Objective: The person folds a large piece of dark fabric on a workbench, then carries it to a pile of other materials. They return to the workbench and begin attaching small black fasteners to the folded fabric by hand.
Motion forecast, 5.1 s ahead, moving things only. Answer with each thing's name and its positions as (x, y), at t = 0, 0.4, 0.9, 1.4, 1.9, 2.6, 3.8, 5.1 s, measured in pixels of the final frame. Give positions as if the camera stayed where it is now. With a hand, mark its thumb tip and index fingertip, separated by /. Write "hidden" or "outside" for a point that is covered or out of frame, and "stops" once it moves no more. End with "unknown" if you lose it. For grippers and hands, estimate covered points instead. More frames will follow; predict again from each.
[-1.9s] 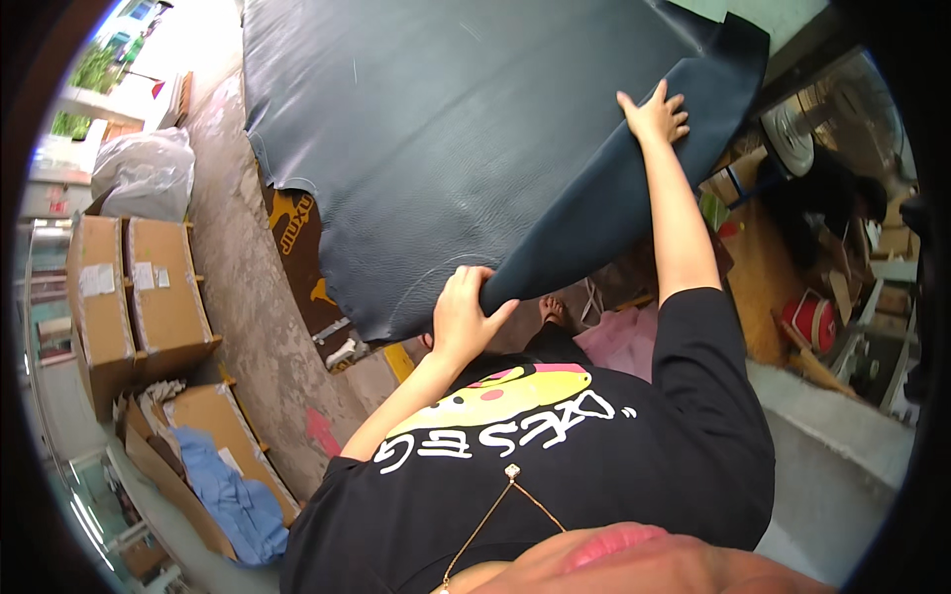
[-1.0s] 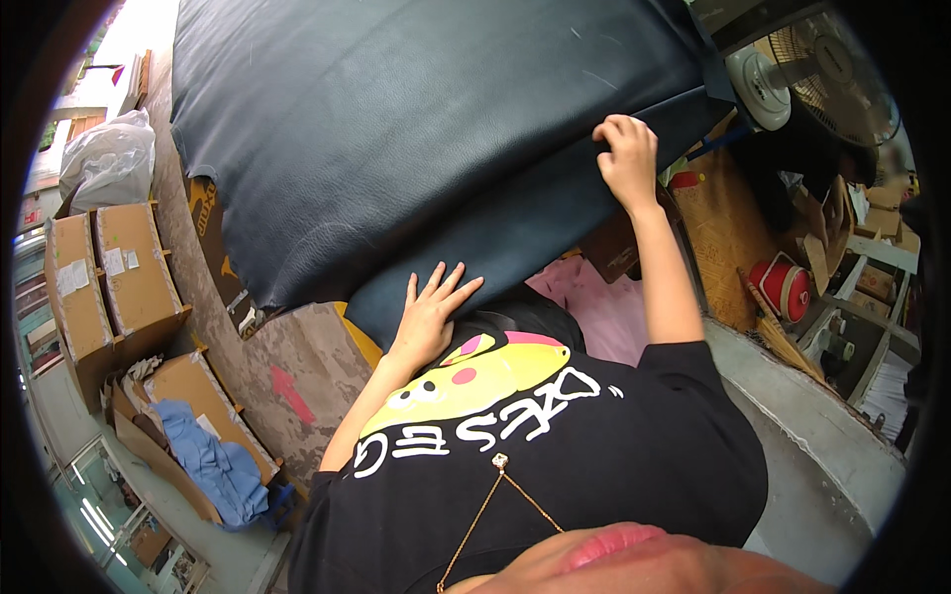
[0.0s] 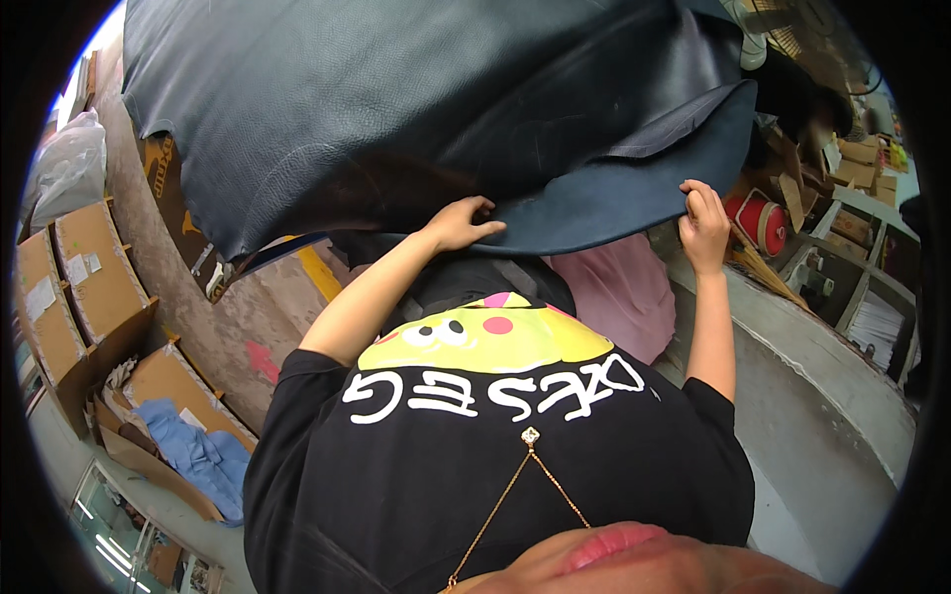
large dark blue leather hide: (423, 119) (420, 106) (415, 126) (472, 137) (418, 98) outside (262, 26) (201, 75)
left hand: (497, 229)/(486, 204) (487, 250)/(489, 235) (533, 300)/(536, 294) (524, 321)/(537, 305) (382, 285)/(365, 265) unknown
right hand: (689, 211)/(690, 203) (654, 148)/(655, 141) (644, 99)/(638, 106) (789, 241)/(785, 223) (818, 231)/(808, 206) unknown

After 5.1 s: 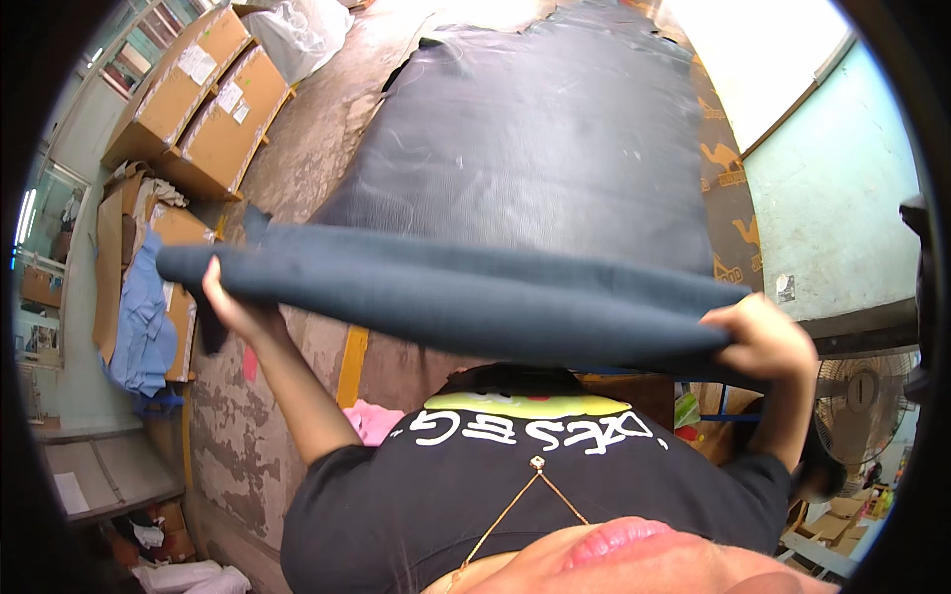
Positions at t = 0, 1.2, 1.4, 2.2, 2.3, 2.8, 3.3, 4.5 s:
large dark blue leather hide: (505, 230) (510, 262) (528, 277) (553, 231) (556, 233) (563, 252) (548, 247) (528, 288)
left hand: (225, 255)/(248, 235) (211, 276)/(231, 251) (186, 212)/(219, 182) (350, 266)/(371, 287) (341, 260)/(370, 276) (337, 274)/(359, 259) (362, 287)/(369, 274) (261, 276)/(279, 255)
right hand: (725, 347)/(701, 327) (692, 382)/(679, 349) (766, 354)/(763, 325) (655, 362)/(659, 303) (656, 358)/(659, 300) (648, 380)/(663, 343) (609, 240)/(632, 209) (706, 393)/(691, 358)

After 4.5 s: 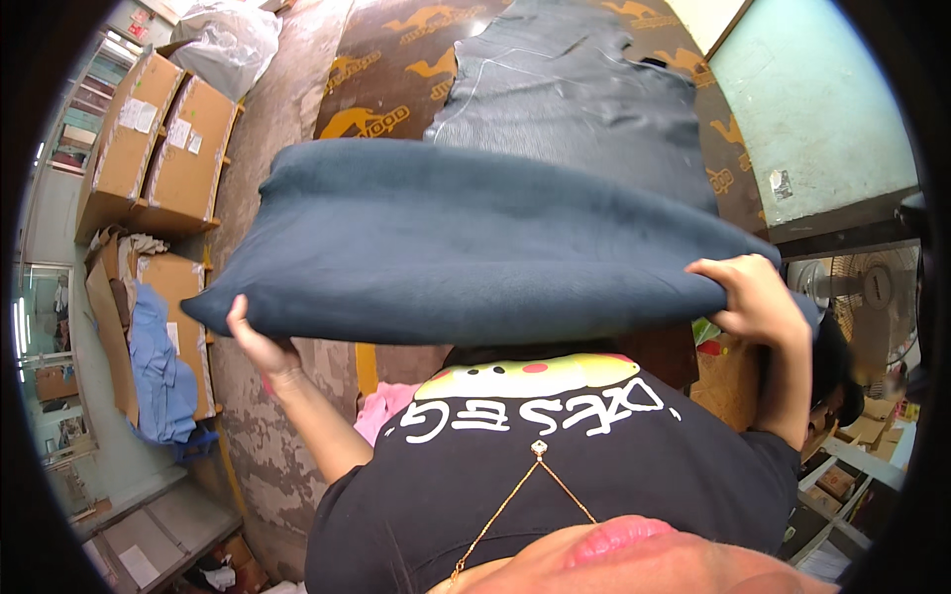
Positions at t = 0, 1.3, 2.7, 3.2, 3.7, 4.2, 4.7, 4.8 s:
large dark blue leather hide: (498, 230) (452, 121) (188, 435) (221, 549) outside outside outside outside
left hand: (235, 294)/(249, 267) (404, 177)/(428, 182) (228, 439)/(227, 431) (269, 545)/(265, 539) (320, 589)/(316, 585) outside outside outside
right hand: (716, 305)/(693, 270) (636, 133)/(650, 131) (201, 362)/(201, 347) (206, 501)/(202, 489) (258, 583)/(255, 575) outside outside outside

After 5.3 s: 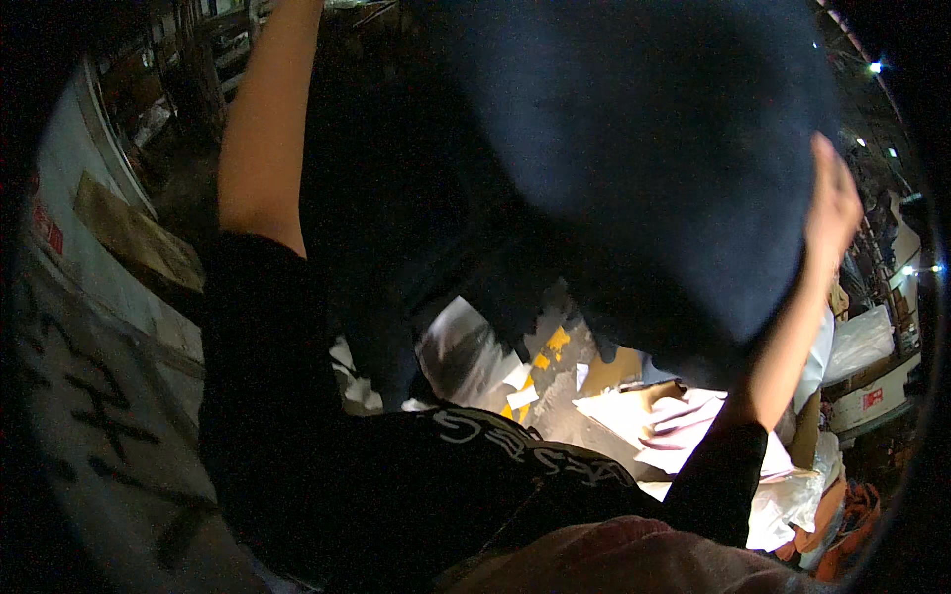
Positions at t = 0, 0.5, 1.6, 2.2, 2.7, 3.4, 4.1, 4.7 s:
large dark blue leather hide: (609, 163) (462, 152) (771, 359) hidden hidden hidden hidden hidden
left hand: outside (292, 119)/(293, 115) (730, 501)/(732, 502) (793, 543)/(792, 546) (760, 573)/(761, 567) (748, 577)/(756, 568) (780, 587)/(780, 582) (782, 585)/(782, 583)
right hand: (816, 148)/(815, 144) (581, 150)/(589, 126) (595, 571)/(594, 572) outside outside (755, 593)/(753, 592) (779, 589)/(768, 590) (794, 571)/(783, 560)

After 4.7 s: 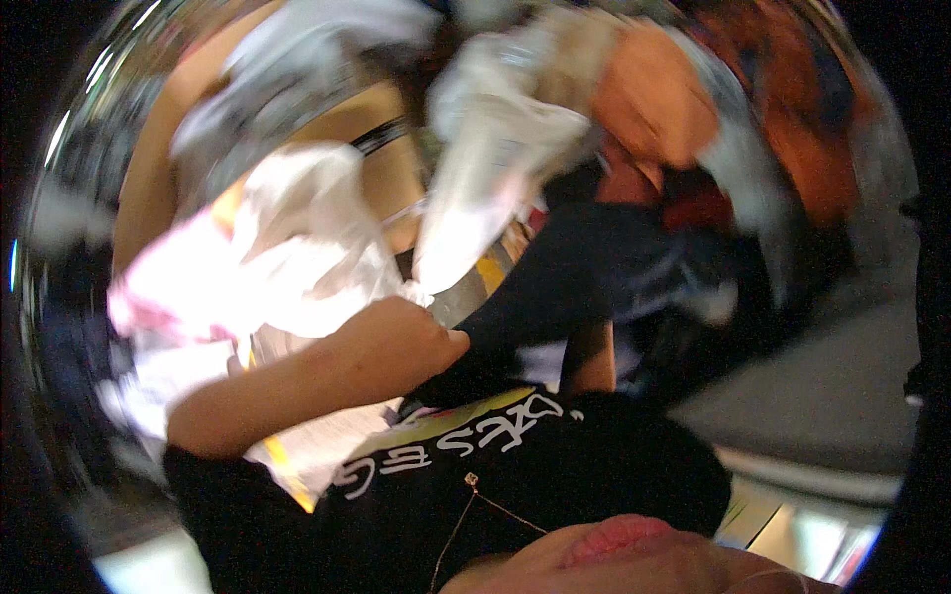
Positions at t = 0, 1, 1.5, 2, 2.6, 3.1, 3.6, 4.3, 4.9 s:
large dark blue leather hide: (580, 282) (97, 493) hidden hidden hidden hidden hidden hidden hidden
left hand: (433, 363)/(426, 354) (367, 544)/(371, 545) (471, 549)/(479, 541) outside outside outside outside unknown

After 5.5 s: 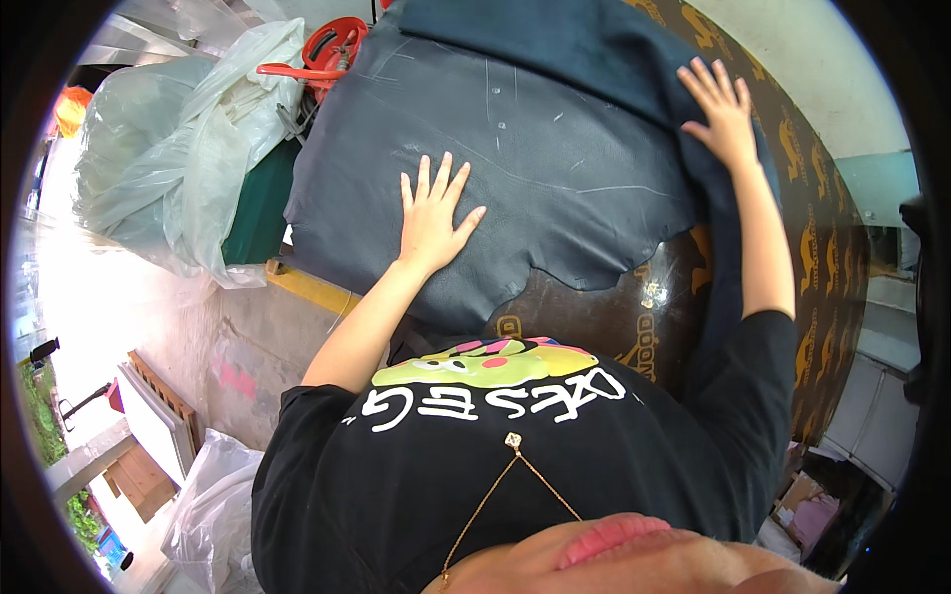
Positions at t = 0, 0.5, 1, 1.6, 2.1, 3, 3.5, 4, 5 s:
large dark blue leather hide: (520, 156) (476, 229) (465, 227) stops
left hand: (481, 211)/(466, 165) (360, 340)/(367, 338) (352, 432)/(351, 425) (335, 418)/(338, 412) (339, 440)/(335, 432) (449, 327)/(435, 326) (451, 327)/(447, 320) (520, 348)/(516, 335) (513, 305)/(515, 310)
right hand: (686, 123)/(682, 69) (663, 182)/(671, 162) (528, 452)/(536, 444) (490, 473)/(495, 467) (532, 464)/(536, 462) (567, 367)/(575, 356) (520, 352)/(515, 330) (534, 364)/(539, 331) (579, 318)/(547, 322)

